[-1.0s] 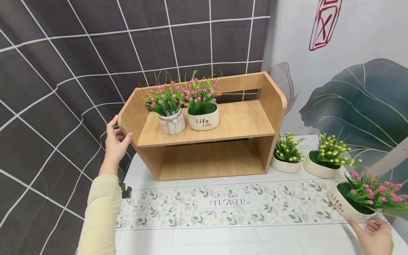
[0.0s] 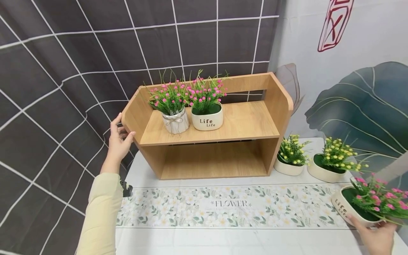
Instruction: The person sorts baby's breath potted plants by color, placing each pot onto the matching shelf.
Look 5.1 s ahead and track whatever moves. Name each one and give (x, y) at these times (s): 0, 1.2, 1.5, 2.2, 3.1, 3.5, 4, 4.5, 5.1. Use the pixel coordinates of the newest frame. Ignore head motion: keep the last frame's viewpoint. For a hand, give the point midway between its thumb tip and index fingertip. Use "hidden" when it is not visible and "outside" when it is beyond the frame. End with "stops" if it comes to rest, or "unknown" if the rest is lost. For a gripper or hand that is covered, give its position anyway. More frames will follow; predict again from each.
pink baby's breath in cream oval 'Life' pot: (363, 203) (353, 199) (350, 194) (334, 181) (306, 163) (293, 152) (280, 137) (265, 129) (256, 120)
right hand: (376, 212) (363, 208) (358, 203) (337, 192) (309, 176) (299, 163) (287, 151) (274, 141) (266, 130)

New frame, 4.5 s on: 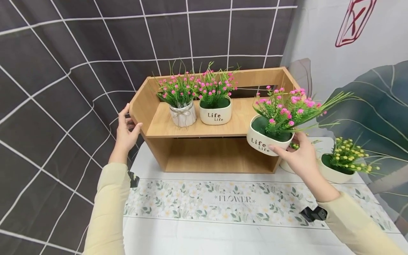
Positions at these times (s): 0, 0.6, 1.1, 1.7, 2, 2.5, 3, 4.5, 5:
pink baby's breath in cream oval 'Life' pot: (275, 126) (266, 117) (261, 110) (258, 103) (257, 101) (254, 98) stops
right hand: (284, 138) (276, 126) (273, 119) (272, 110) (271, 109) (267, 108) (269, 106) (287, 157) (299, 170)

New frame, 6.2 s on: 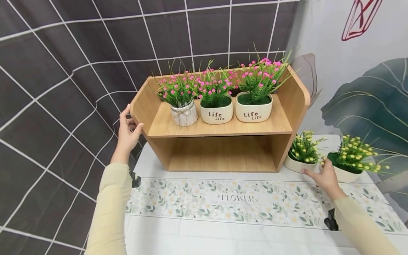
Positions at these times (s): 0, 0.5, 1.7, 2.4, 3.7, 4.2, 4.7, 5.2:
yellow baby's breath in small cream pot: (303, 153) (303, 152) (303, 157) (306, 168) (300, 187) (277, 185) (260, 177) (252, 167)
right hand: (320, 164) (314, 159) (314, 164) (318, 173) (314, 191) (294, 189) (276, 180) (267, 170)

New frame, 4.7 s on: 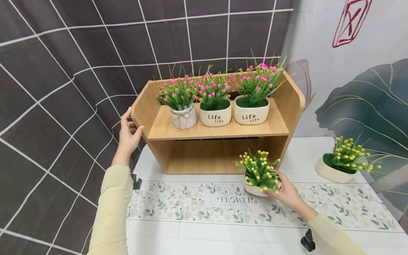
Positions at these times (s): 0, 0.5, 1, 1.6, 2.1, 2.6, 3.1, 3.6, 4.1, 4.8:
yellow baby's breath in small cream pot: (260, 174) (252, 166) (248, 161) (243, 158) (236, 156) (227, 154) (221, 152) (214, 152) (207, 151) (201, 152)
right hand: (274, 181) (265, 171) (261, 166) (256, 163) (250, 160) (240, 159) (233, 156) (225, 153) (220, 154) (214, 154)

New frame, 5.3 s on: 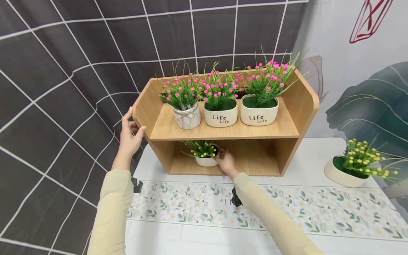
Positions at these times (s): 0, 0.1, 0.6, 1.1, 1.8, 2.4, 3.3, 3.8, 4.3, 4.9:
right hand: (219, 153) (220, 153) (229, 154) (235, 162) (253, 175) (281, 180) (331, 183) (359, 183) (365, 174) (363, 167)

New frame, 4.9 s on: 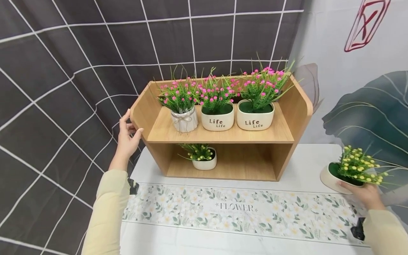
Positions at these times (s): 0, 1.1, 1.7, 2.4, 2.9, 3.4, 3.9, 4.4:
yellow baby's breath in wide cream oval pot: (348, 171) (341, 175) (335, 178) (324, 183) (316, 187) (300, 192) (279, 190) (261, 184)
right hand: (359, 174) (347, 179) (337, 195) unknown

